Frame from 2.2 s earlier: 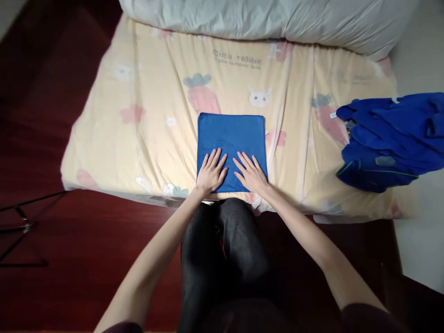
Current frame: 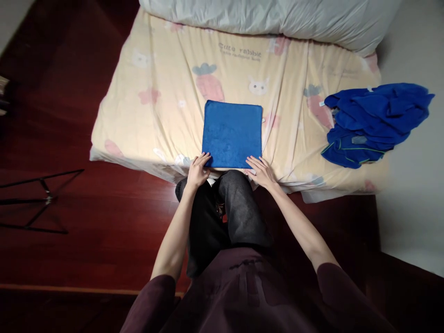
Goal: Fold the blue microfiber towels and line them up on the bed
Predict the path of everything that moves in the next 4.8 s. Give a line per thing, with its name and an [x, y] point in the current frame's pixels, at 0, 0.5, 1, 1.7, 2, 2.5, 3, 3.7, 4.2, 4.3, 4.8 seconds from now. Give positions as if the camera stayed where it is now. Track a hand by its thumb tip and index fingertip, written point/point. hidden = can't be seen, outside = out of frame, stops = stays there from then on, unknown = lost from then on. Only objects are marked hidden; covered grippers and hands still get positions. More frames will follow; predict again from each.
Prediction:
left hand: [209, 170]/[214, 157] [203, 167]/[211, 158] [204, 156]/[207, 153] [204, 152]/[204, 151] [202, 152]/[203, 153] [202, 152]/[203, 152] [202, 151]/[203, 152] [204, 155]/[207, 154] [214, 162]/[215, 155] [215, 164]/[215, 154] [207, 163]/[214, 153]
right hand: [248, 171]/[245, 162] [259, 166]/[252, 158] [259, 159]/[255, 155] [261, 156]/[258, 154] [262, 155]/[260, 159] [261, 155]/[260, 157] [260, 159]/[260, 159] [261, 160]/[257, 157] [257, 161]/[251, 157] [254, 163]/[251, 156] [258, 165]/[252, 156]

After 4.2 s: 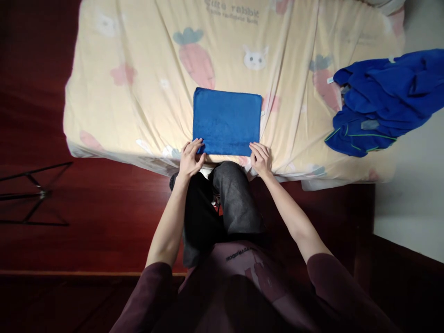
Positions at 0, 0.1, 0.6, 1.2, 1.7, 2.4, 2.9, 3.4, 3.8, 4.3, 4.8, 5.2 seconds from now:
teal-blue microfiber towel: [227, 122] [227, 122] [227, 122] [226, 120] [227, 128] [227, 129] [227, 129] [227, 128] [227, 128] [227, 128] [227, 127] [226, 131]
left hand: [205, 154]/[206, 146] [206, 156]/[206, 145] [198, 155]/[205, 144] [194, 145]/[196, 142] [192, 142]/[194, 144] [194, 142]/[194, 143] [197, 145]/[196, 140] [198, 148]/[206, 143] [207, 150]/[207, 143] [203, 151]/[205, 142] [196, 150]/[201, 140] [195, 143]/[194, 140]
right hand: [253, 152]/[247, 147] [250, 154]/[247, 146] [254, 156]/[248, 146] [257, 148]/[253, 144] [258, 144]/[257, 144] [256, 145]/[256, 143] [256, 145]/[257, 141] [255, 147]/[250, 144] [254, 148]/[247, 145] [253, 157]/[248, 147] [257, 151]/[251, 142] [257, 146]/[256, 142]

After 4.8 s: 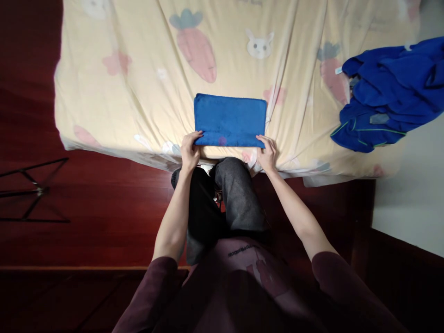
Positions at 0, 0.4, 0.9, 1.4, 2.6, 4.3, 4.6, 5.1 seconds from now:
teal-blue microfiber towel: [230, 121] [229, 126] [230, 131] [230, 131] [230, 131] [227, 141] stops
left hand: [198, 146]/[203, 136] [196, 138]/[195, 135] [195, 137]/[194, 133] [196, 137]/[194, 132] [210, 148]/[205, 134] [193, 136]/[191, 130] [192, 134]/[190, 132] [192, 147]/[182, 144]
right hand: [261, 147]/[255, 137] [261, 141]/[260, 137] [260, 140]/[260, 138] [260, 140]/[261, 136] [254, 150]/[253, 136] [260, 139]/[258, 142] [260, 138]/[261, 139] [257, 136]/[262, 139]

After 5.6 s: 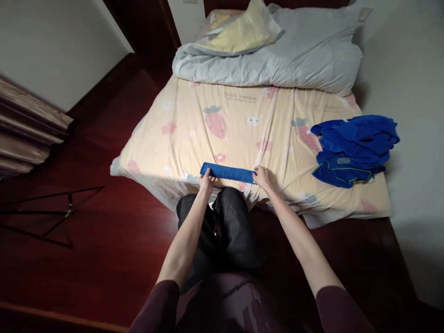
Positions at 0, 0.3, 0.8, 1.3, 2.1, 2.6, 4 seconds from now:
teal-blue microfiber towel: [228, 173] [229, 161] [220, 146] [155, 123] [155, 128] [153, 127] [167, 135]
left hand: [209, 166]/[208, 170] [219, 152]/[214, 150] [221, 162]/[211, 148] [171, 146]/[160, 137] [168, 147]/[158, 143] [170, 149]/[145, 139] [210, 215]/[205, 205]
right hand: [254, 174]/[254, 170] [234, 169]/[240, 146] [200, 138]/[210, 137] [118, 118]/[134, 116] [122, 128]/[136, 122] [130, 134]/[142, 110] [358, 139]/[368, 134]

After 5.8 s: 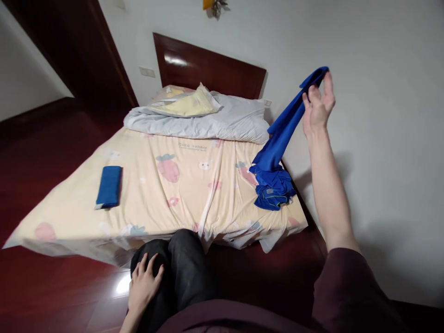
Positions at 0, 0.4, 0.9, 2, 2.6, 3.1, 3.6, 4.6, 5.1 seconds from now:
long royal-blue microfiber towel: [284, 128] [263, 116] [222, 224] [158, 311] [144, 315] [145, 253] [164, 223] [181, 162] [186, 188]
left hand: [160, 265]/[156, 255] [181, 241]/[178, 229] [205, 211]/[205, 209] [119, 303]/[146, 278] outside [4, 264]/[24, 257] [13, 257]/[24, 257] [88, 157]/[100, 154] [121, 211]/[129, 209]
right hand: [312, 84]/[324, 62] [301, 72]/[321, 12] [293, 154]/[290, 113] [171, 305]/[171, 299] [227, 324]/[236, 315] [228, 216]/[233, 219] [259, 221]/[257, 222] [252, 167]/[251, 166] [238, 206]/[236, 207]

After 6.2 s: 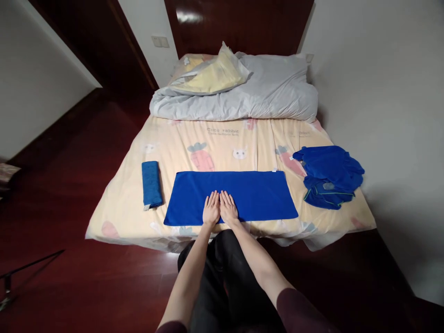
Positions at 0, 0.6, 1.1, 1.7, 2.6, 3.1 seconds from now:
left hand: [219, 202]/[221, 191] [220, 202]/[219, 191] [220, 202]/[220, 191] [194, 206]/[188, 195] [200, 185]/[198, 176] [187, 180]/[182, 172]
right hand: [219, 203]/[218, 193] [246, 202]/[247, 190] [275, 201]/[278, 190] stops

